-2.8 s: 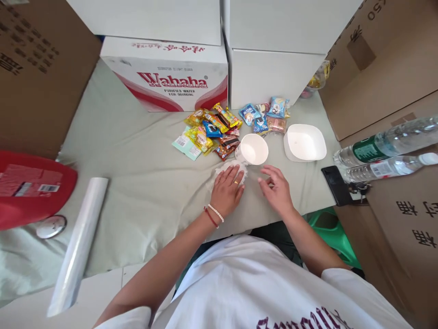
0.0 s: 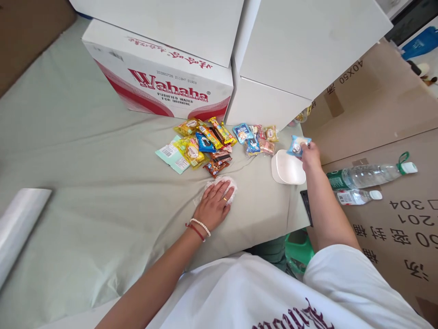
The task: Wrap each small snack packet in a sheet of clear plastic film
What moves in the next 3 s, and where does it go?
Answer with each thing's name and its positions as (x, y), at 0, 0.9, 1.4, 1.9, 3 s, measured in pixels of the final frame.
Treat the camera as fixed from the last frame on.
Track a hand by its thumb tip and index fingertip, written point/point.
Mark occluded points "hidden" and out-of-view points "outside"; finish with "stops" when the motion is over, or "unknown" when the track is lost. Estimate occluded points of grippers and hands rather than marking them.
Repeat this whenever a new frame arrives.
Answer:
pale blue and white snack packet: (298, 145) (283, 167) (283, 167) (283, 167) hidden
small dark blue snack packet: (253, 145) (253, 145) (273, 154) (295, 164) (286, 167)

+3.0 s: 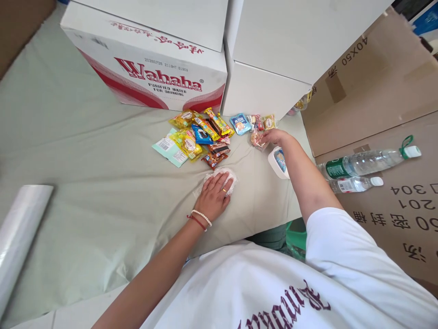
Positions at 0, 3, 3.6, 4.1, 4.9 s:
pinkish brown snack packet: (259, 139) hidden hidden hidden (289, 165)
light blue biscuit packet: (240, 123) (278, 161) stops
red and white snack packet: (255, 122) (255, 122) (250, 125) (246, 128) (291, 152)
right hand: (257, 144)/(260, 140) (282, 160)/(281, 155) unknown

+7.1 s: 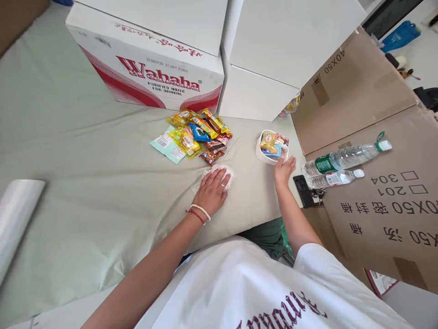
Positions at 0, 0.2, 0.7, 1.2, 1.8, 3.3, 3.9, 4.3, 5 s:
white square bowl: (272, 148) (267, 139) (259, 128) (261, 131) stops
light blue biscuit packet: (275, 152) (268, 142) (261, 131) (264, 133) stops
red and white snack packet: (281, 140) (276, 132) (265, 116) stops
small yellow snack packet: (268, 144) (262, 133) (252, 121) (256, 125) stops
crumpled wad of plastic film: (220, 175) (220, 175) (220, 175) (223, 177) (227, 179) (235, 121) stops
clear plastic film sheet: hidden hidden hidden hidden (195, 194) (221, 206) (221, 215) (217, 223) (212, 215)
left hand: (224, 189)/(230, 176) (225, 189)/(230, 175) (224, 189)/(230, 175) (228, 190)/(225, 170) (197, 195)/(190, 177) (202, 210)/(198, 209) (209, 210)/(208, 215) (184, 210)/(197, 205) (202, 221)/(196, 206)
right hand: (283, 156)/(290, 153) (272, 147)/(278, 144) (271, 132)/(272, 129) (229, 175)/(228, 174) (225, 195)/(229, 172) (239, 205)/(238, 197) (240, 200)/(234, 197) (232, 211)/(233, 209) (226, 202)/(225, 199)

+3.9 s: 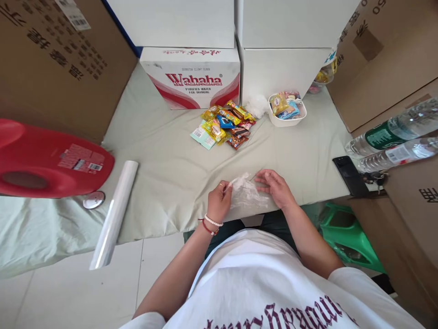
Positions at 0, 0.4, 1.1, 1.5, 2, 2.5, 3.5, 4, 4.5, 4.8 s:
long yellow snack packet: (214, 130) (214, 130) (214, 130) (214, 130) (214, 130) (214, 130) (211, 129) (235, 154) (231, 176) (245, 170)
clear plastic film sheet: (246, 193) (242, 199) (238, 192) (231, 183) (238, 176) (241, 184) (240, 188) stops
left hand: (233, 185)/(234, 191) (210, 179)/(223, 180) (226, 191)/(223, 182) (206, 186)/(203, 193) (207, 194)/(210, 183) (225, 186)/(222, 170) (221, 194)/(214, 177) stops
right hand: (261, 176)/(257, 175) (254, 186)/(256, 187) (246, 176)/(248, 177) (248, 162)/(251, 159) (227, 193)/(222, 185) (262, 217)/(253, 208) (214, 141)/(217, 128) (236, 152)/(233, 154) (235, 184)/(230, 173) (248, 175)/(244, 169)

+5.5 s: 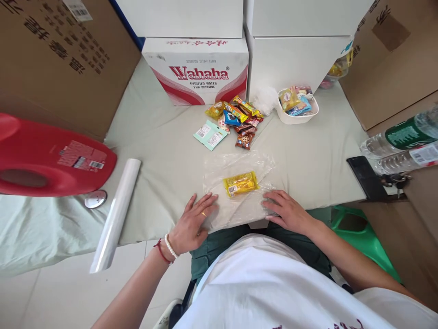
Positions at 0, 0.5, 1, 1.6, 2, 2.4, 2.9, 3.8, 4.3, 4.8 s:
long yellow snack packet: (241, 184) (241, 184) (240, 182) (236, 181) (243, 177) (238, 178) (229, 175) (331, 110) (312, 103) (314, 101)
clear plastic film sheet: (241, 189) (238, 176) (241, 178) (242, 182) (250, 178) (247, 178) (229, 175) (331, 110) (312, 103) (314, 101)
left hand: (205, 227)/(219, 208) (200, 178)/(197, 178) (228, 196)/(237, 183) (204, 178)/(202, 178) (237, 182)/(238, 179) (241, 194)/(244, 176) (240, 198)/(241, 182) (208, 209)/(213, 204) unknown
right hand: (267, 217)/(261, 207) (265, 164)/(261, 159) (238, 161)/(236, 159) (240, 191)/(228, 189) (243, 199)/(234, 193) (266, 179)/(272, 169) (233, 173)/(232, 173) (341, 102)/(345, 97) (316, 104)/(313, 102) (280, 110)/(283, 97)

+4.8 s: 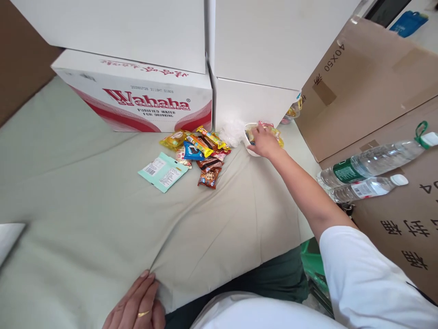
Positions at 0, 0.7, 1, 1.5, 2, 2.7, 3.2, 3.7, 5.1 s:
clear plastic film sheet: hidden hidden (236, 133) (240, 189) (230, 247) (229, 234) (252, 215) (237, 224) (210, 241)
left hand: (150, 292)/(161, 279) (149, 294)/(162, 280) (150, 293)/(162, 281) (182, 258)/(192, 235) (220, 254)/(211, 242) (154, 243)/(143, 247) (234, 245)/(224, 238) (225, 238)/(218, 238) (200, 238)/(202, 215)
right hand: (248, 144)/(250, 132) (259, 125)/(257, 120) (243, 125)/(241, 121) (245, 203)/(248, 198) (252, 237)/(253, 235) (260, 239)/(260, 239) (236, 261)/(234, 264) (233, 272)/(230, 271) (237, 234)/(236, 236)

